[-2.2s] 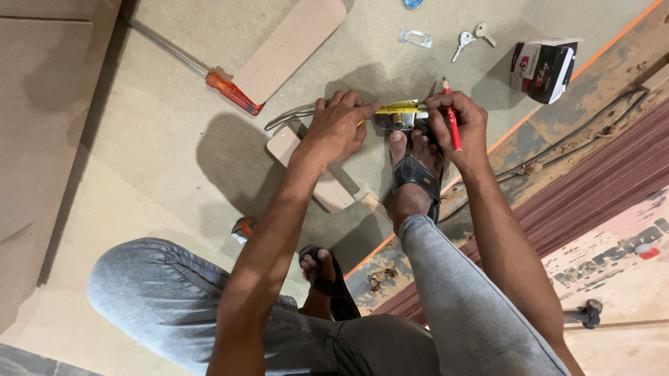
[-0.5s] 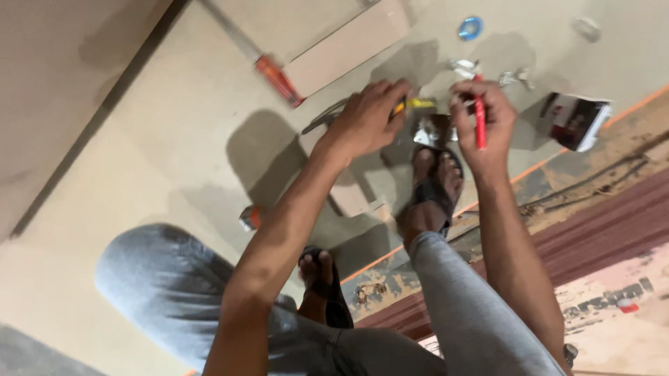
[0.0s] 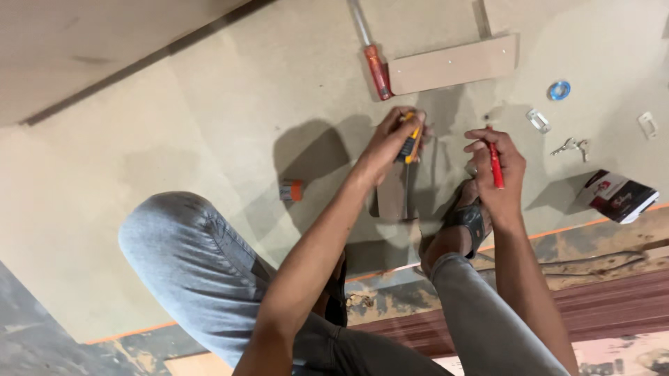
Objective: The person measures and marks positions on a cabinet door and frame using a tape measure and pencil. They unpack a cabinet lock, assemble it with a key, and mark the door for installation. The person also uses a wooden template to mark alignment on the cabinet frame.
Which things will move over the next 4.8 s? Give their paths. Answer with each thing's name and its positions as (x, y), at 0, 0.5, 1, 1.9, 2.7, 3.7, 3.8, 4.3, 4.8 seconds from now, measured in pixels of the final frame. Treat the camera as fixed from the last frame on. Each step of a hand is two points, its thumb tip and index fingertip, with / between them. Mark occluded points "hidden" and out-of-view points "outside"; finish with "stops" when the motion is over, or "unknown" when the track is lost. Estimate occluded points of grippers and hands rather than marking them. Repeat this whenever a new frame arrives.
yellow tape measure: (411, 137) (350, 168) (238, 161) (162, 164) (137, 135) (193, 173) stops
red pencil: (494, 159) (511, 107) (217, 94) (201, 139) (177, 126) hidden hidden outside outside
brown cabinet door: (42, 63) (42, 63) (42, 63) (42, 63) (42, 63) outside outside outside outside
left hand: (417, 119)/(417, 121) (361, 144)/(366, 142) (238, 143)/(251, 133) (175, 158)/(191, 139) (94, 69)/(103, 66) (75, 86)/(85, 85) (77, 91)/(88, 87) (37, 115)/(76, 99) outside/(30, 102)
right hand: (481, 144)/(473, 136) (454, 92)/(442, 76) (208, 105)/(187, 95) (181, 138)/(183, 129) (155, 131)/(166, 110) unknown

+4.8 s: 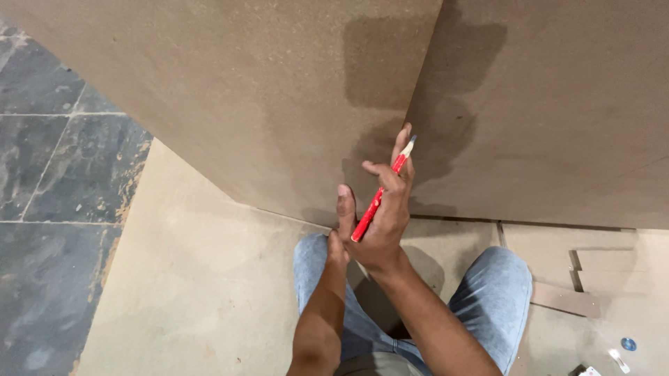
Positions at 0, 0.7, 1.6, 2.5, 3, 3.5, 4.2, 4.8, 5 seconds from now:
red pencil: (383, 190) (382, 190) (386, 135) (384, 151) (413, 203) (403, 222) (489, 7) (456, 52) (437, 99)
brown cabinet door: (246, 104) (242, 101) (207, 96) hidden hidden hidden hidden hidden hidden
left hand: (341, 203)/(360, 208) (341, 202)/(360, 204) (315, 154)/(275, 140) (337, 189)/(318, 166) (354, 207)/(360, 181) (367, 193)/(364, 165) (413, 24)/outside (407, 84)/(403, 24) (391, 128)/(382, 89)
right hand: (345, 186)/(369, 166) (346, 188)/(367, 167) (351, 134)/(375, 110) (377, 138)/(388, 130) (405, 194)/(402, 188) (398, 218)/(395, 207) outside (438, 52)/(448, 12) (420, 99)/(429, 75)

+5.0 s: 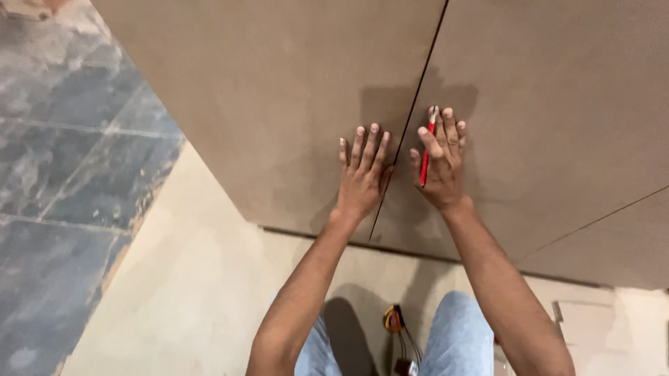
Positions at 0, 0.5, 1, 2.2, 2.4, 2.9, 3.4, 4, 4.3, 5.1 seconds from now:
red pencil: (428, 148) (400, 215) (397, 219) (384, 225) (382, 228) (396, 220) (382, 242) (381, 242) (384, 259) (388, 229)
brown cabinet door: (282, 110) (282, 110) (307, 187) (275, 148) (275, 147) (273, 154) (271, 153) (266, 121) (256, 97) (266, 94)
left hand: (392, 168)/(387, 137) (344, 234)/(325, 226) (339, 241)/(346, 242) (340, 250)/(343, 251) (338, 252)/(342, 253) (338, 251)/(342, 252) (336, 255)/(341, 256) (317, 224)/(296, 225) (364, 216)/(321, 193) (347, 209)/(335, 188)
right hand: (415, 147)/(422, 130) (393, 213)/(393, 204) (395, 217)/(391, 210) (373, 229)/(379, 213) (369, 234)/(378, 217) (383, 224)/(392, 208) (365, 243)/(372, 230) (363, 248)/(372, 231) (372, 264)/(372, 247) (376, 229)/(376, 219)

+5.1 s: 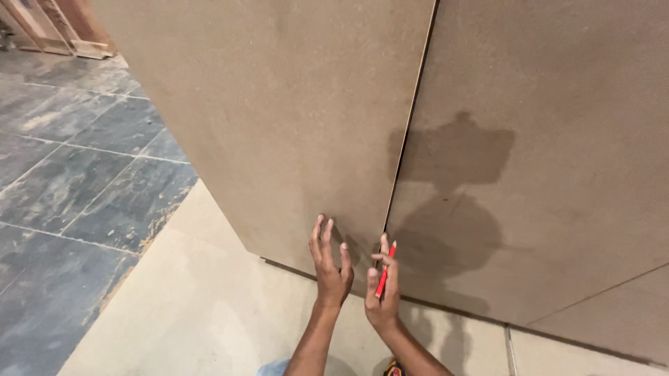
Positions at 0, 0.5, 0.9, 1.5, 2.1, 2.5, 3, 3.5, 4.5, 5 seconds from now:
red pencil: (386, 269) (383, 258) (383, 259) (387, 258) (385, 258) (390, 276) (445, 307) (497, 313) outside outside
brown cabinet door: (277, 125) (275, 142) outside stops
left hand: (343, 245)/(331, 221) (335, 249)/(330, 227) (344, 250)/(347, 235) (354, 250)/(356, 235) (358, 254)/(362, 241) (365, 265)/(372, 262) (415, 314)/(425, 303) (432, 362)/(436, 352) (437, 362)/(438, 360) (634, 370)/(650, 356)
right hand: (372, 269)/(374, 258) (367, 255)/(374, 246) (367, 256)/(374, 245) (370, 256)/(378, 245) (368, 257)/(377, 246) (376, 274)/(379, 264) (443, 287)/(429, 287) (500, 293)/(470, 281) outside outside

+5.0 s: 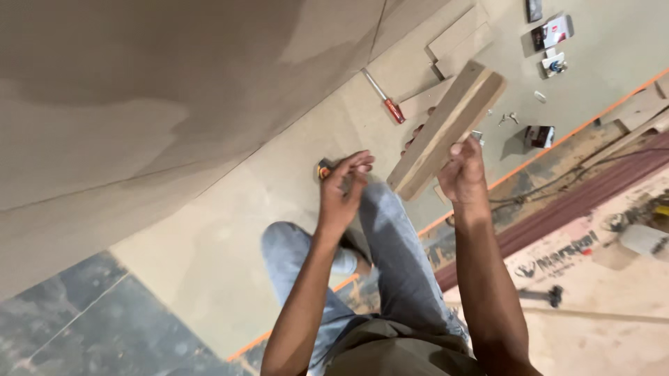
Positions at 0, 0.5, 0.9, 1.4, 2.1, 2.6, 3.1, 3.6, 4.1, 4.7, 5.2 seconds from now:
red pencil: (448, 187) outside outside outside outside hidden hidden hidden hidden hidden hidden
wooden template block: (447, 131) (497, 184) (604, 145) outside outside hidden hidden hidden hidden hidden hidden
left hand: (360, 169)/(364, 152) (603, 365)/(523, 158) unknown
right hand: (447, 149)/(434, 115) (482, 307)/(641, 153) (542, 346)/(664, 203) outside outside unknown

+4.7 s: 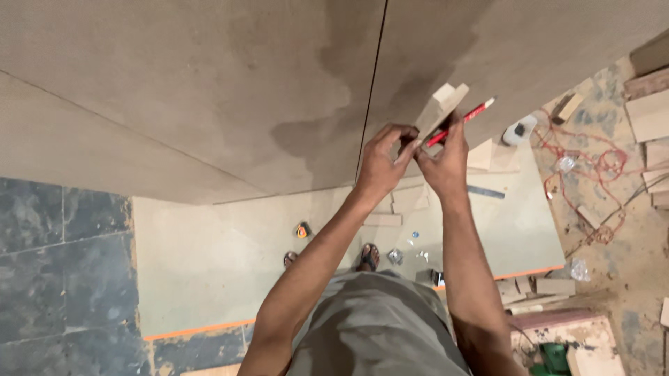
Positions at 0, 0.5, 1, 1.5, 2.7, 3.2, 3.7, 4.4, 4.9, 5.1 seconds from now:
red pencil: (460, 123) (452, 131) (447, 151) (466, 166) (438, 153) (437, 155) (433, 155) (463, 126) (471, 66) (475, 61)
wooden template block: (436, 116) (426, 128) (425, 145) (444, 158) (414, 148) (415, 150) (408, 154) (433, 130) (424, 82) (423, 72)
brown cabinet door: (219, 89) (219, 89) (219, 89) (233, 108) (115, 287) (105, 267) (93, 234) stops
left hand: (417, 143)/(413, 133) (380, 123)/(389, 94) (344, 125)/(373, 99) (356, 136)/(368, 112) (263, 318)/(238, 359) outside (291, 238)/(266, 222) (407, 155)/(410, 136) (360, 109)/(363, 97) (393, 104)/(390, 82)
right hand: (412, 142)/(446, 102) (404, 146)/(435, 118) (401, 160)/(434, 135) (418, 171)/(453, 146) (394, 161)/(422, 140) (394, 163)/(422, 142) (387, 171)/(417, 150) (432, 148)/(437, 135) (427, 100)/(432, 76) (425, 89)/(436, 72)

